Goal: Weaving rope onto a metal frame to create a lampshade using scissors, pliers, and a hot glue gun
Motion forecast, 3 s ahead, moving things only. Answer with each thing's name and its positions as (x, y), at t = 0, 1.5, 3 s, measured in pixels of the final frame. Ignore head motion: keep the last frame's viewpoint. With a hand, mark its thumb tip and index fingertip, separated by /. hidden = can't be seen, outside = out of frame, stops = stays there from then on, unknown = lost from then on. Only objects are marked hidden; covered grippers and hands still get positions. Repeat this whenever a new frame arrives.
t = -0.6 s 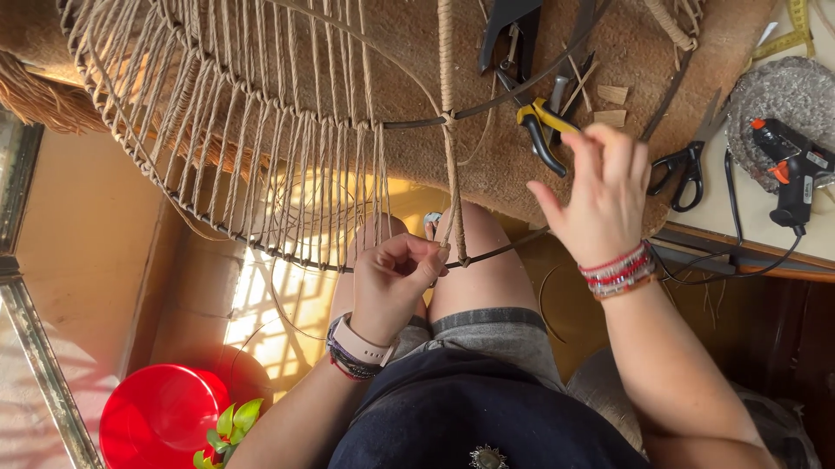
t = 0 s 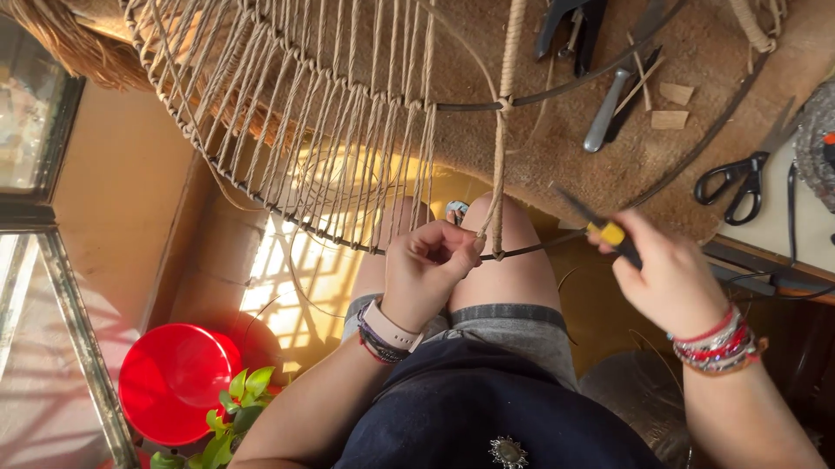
yellow and black pliers: (607, 231) (545, 252) (545, 244)
beige rope strand: (494, 201) (513, 202) (513, 204)
left hand: (480, 243)/(476, 248) (493, 236)/(484, 245) (466, 240)/(422, 267)
right hand: (621, 250)/(603, 228) (576, 269)/(554, 245) (572, 263)/(547, 235)

